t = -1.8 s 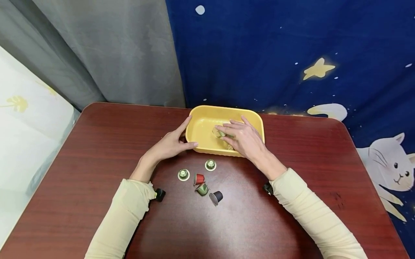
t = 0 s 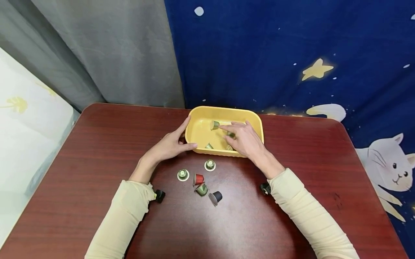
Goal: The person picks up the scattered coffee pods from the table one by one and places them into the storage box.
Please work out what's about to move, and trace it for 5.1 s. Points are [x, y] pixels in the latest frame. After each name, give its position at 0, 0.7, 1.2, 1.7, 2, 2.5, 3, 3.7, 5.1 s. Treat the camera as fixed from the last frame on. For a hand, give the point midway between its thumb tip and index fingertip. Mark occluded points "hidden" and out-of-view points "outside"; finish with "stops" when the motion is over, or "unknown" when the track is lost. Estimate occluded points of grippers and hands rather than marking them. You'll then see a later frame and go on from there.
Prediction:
left hand: [190, 130] [186, 130] [181, 130] [178, 140] [179, 148] [180, 161] [180, 167] [182, 171] [183, 173]
right hand: [217, 132] [225, 128] [233, 132] [242, 135] [246, 138] [253, 140] stops

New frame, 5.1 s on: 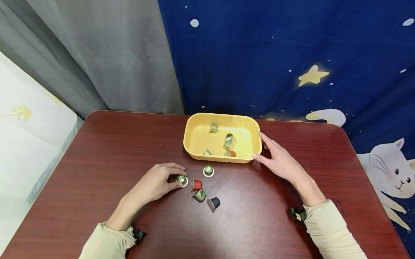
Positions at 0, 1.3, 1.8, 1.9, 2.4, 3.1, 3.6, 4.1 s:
green coffee pod: [182, 181] [181, 168] [184, 160] [184, 159] [187, 156] [196, 151] [201, 150] [203, 146]
left hand: [181, 180] [182, 168] [185, 161] [185, 160] [189, 155] [197, 152] [202, 152] [203, 148]

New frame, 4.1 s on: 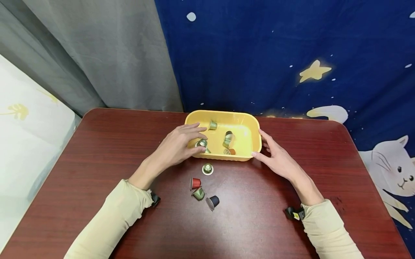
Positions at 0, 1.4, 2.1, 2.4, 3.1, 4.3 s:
green coffee pod: [202, 144] [211, 141] [211, 142] [211, 143] [216, 147] [216, 147]
left hand: [202, 146] [211, 141] [212, 142] [212, 144] [212, 143] [214, 147]

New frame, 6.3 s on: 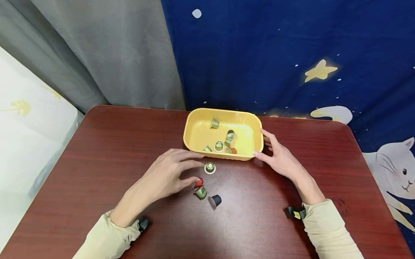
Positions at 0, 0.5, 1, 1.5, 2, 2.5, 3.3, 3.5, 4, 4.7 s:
red coffee pod: [198, 183] [198, 183] [198, 183] [198, 183] [198, 182] [198, 182] [196, 180] [196, 180] [194, 181] [197, 174]
left hand: [198, 174] [194, 177] [193, 181] [193, 182] [195, 182] [195, 182] [192, 181] [192, 181] [191, 180] [195, 173]

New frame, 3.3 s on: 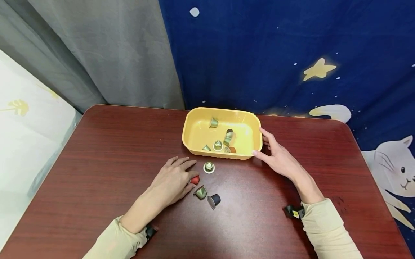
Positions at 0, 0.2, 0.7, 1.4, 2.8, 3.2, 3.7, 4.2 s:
red coffee pod: [195, 180] [195, 180] [193, 180] [196, 174] [198, 149] [200, 145] [202, 141] [203, 142]
left hand: [191, 181] [191, 180] [190, 180] [194, 173] [195, 149] [198, 144] stops

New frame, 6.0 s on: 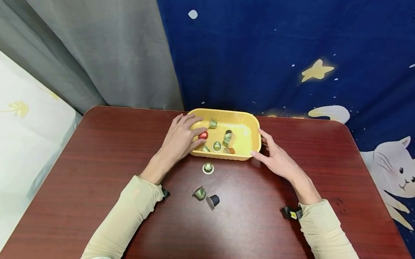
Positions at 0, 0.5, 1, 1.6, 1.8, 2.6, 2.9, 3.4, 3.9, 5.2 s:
left hand: [201, 136] [202, 136] [202, 136] [202, 136] [202, 136] [202, 139] [202, 141] [200, 145] [199, 150] [197, 170]

